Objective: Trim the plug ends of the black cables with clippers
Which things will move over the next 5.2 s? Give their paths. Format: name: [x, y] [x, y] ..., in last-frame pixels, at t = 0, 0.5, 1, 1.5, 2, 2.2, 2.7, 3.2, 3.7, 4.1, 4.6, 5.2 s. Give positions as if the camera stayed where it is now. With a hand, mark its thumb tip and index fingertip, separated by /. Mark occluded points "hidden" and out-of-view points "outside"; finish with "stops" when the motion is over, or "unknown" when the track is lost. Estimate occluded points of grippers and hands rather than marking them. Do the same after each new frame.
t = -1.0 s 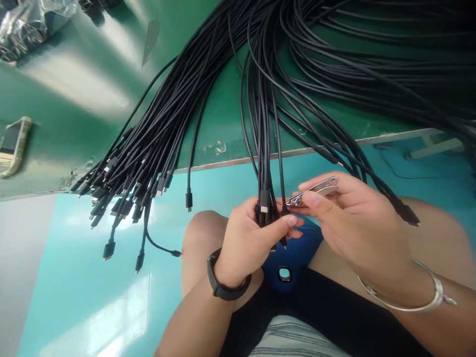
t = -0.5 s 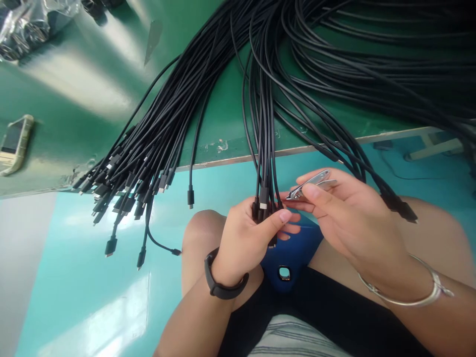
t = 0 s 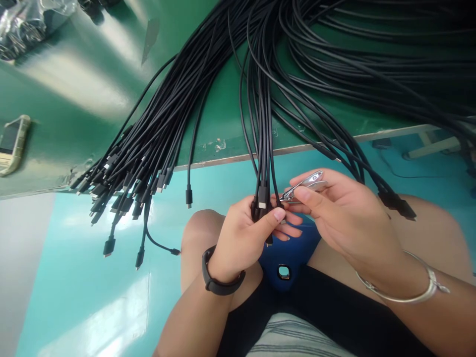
silver nail clippers: [301, 187] [299, 190] [301, 189] [303, 188] [306, 187] [306, 187] [310, 189] [307, 202] [312, 187] [304, 187] [300, 188] [303, 198]
left hand: [289, 205]/[289, 208] [295, 207]/[285, 198] [285, 212]/[286, 200] [296, 216]/[290, 220] [296, 216]/[290, 221] [295, 215]/[292, 221] [279, 209]/[292, 218] [274, 210]/[286, 219] [272, 207]/[289, 212] [288, 207]/[295, 206] [292, 207]/[290, 208] [297, 213]/[291, 222]

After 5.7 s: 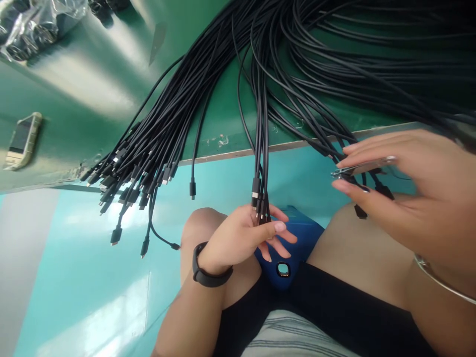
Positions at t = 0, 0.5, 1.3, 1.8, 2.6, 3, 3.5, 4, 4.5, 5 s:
silver nail clippers: [361, 168] [344, 215] [309, 191] [313, 188] [304, 192] [299, 191] [315, 186] [342, 184] [338, 186] [316, 187]
small bunch of black cables: [261, 147] [266, 146] [263, 145] [263, 145] [263, 147] [262, 147] [263, 144] [271, 143] [269, 141] [264, 143]
left hand: [292, 221]/[287, 224] [295, 218]/[284, 224] [301, 214]/[298, 222] [298, 214]/[295, 219] [308, 213]/[287, 215] [307, 220]/[292, 215] [276, 198]/[297, 207] [307, 214]/[290, 225] [284, 194]/[297, 203] [291, 204]/[279, 207]
right hand: [337, 183]/[335, 170] [323, 227]/[323, 212] [301, 191]/[298, 191] [304, 186]/[301, 187] [289, 195]/[292, 194] [297, 192]/[292, 193] [304, 192]/[301, 191] [320, 191]/[317, 184] [319, 193]/[317, 185] [304, 188]/[306, 182]

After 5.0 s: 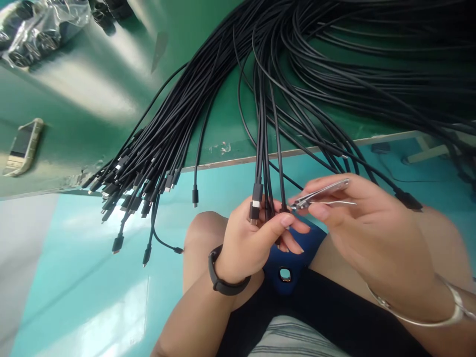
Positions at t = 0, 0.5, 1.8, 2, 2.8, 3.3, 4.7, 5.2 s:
silver nail clippers: [318, 195] [312, 192] [307, 188] [307, 189] [321, 195] [317, 213] hidden [310, 201]
left hand: [294, 212]/[282, 214] [296, 210]/[286, 210] [290, 209]/[288, 206] [291, 209]/[288, 209] [297, 216]/[289, 217] [294, 218]/[292, 222] [298, 222]/[280, 224] [297, 223]/[284, 224]
right hand: [307, 196]/[308, 190] [309, 194]/[309, 190] [299, 188]/[298, 187] [298, 189]/[297, 187] [305, 204]/[308, 193] [298, 219]/[302, 208] unknown

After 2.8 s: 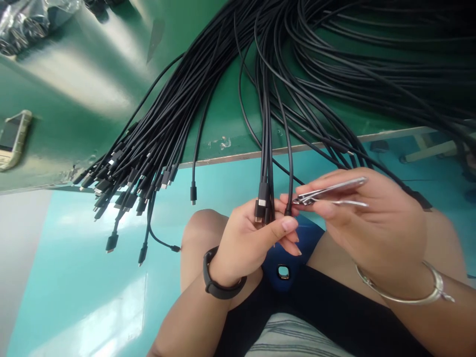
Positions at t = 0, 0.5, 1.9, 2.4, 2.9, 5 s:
silver nail clippers: [327, 192] [323, 212] hidden [315, 199] [315, 196] [364, 179]
small bunch of black cables: [267, 147] [265, 148] [267, 148] [266, 146] [265, 147] [282, 144]
left hand: [301, 215]/[291, 216] [298, 217]/[295, 221] [301, 221]/[282, 223] [300, 221]/[286, 222] [312, 227]/[286, 223] [318, 203]/[312, 206]
right hand: [309, 202]/[313, 190] [302, 218]/[308, 206] unknown

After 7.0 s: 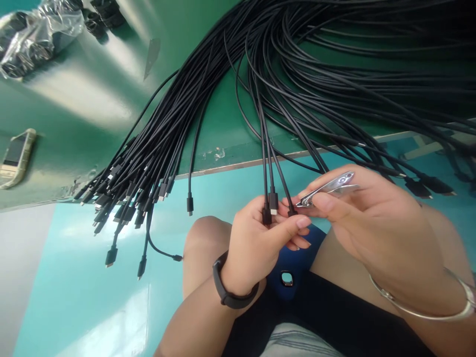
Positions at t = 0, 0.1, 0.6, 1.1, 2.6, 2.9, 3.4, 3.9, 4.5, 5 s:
silver nail clippers: [324, 190] [325, 191] [323, 193] [323, 195] [379, 173] [310, 173] [306, 172] [308, 178] [309, 181] [317, 184]
small bunch of black cables: [269, 159] [270, 159] [270, 159] [270, 160] [265, 141] [266, 145] [268, 145] [266, 153] [265, 155] [270, 163]
left hand: [316, 214]/[287, 217] [317, 215]/[286, 217] [319, 215]/[286, 215] [316, 212]/[287, 214] [288, 193]/[285, 197] [288, 194]/[285, 199] [289, 196]/[284, 201] [295, 200]/[268, 209] [295, 197]/[268, 208] [289, 215]/[309, 218]
right hand: [308, 191]/[314, 192] [308, 191]/[315, 193] [305, 193]/[309, 194] [302, 194]/[306, 192] [334, 189]/[331, 181] [298, 173]/[296, 175] [288, 171]/[292, 177] [296, 181]/[296, 181] [295, 180]/[297, 183] [301, 196]/[299, 188]

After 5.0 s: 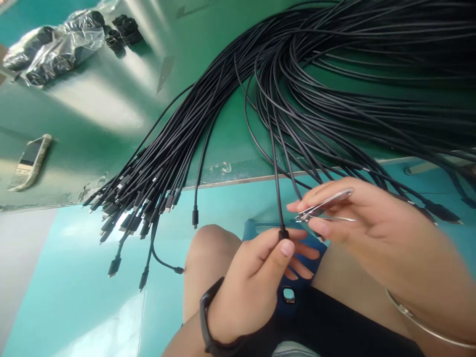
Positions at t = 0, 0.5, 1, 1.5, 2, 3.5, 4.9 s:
silver nail clippers: [324, 205] [321, 205] [317, 206] [316, 210] [318, 210] [443, 188] [453, 131]
small bunch of black cables: [277, 178] [271, 177] [274, 177] [279, 178] [278, 182] [293, 167] [302, 106]
left hand: [295, 233]/[315, 236] [288, 229]/[298, 227] [283, 228]/[300, 238] [290, 231]/[305, 244] [300, 241]/[291, 237] [333, 220]/[322, 219] [302, 107]/[289, 98]

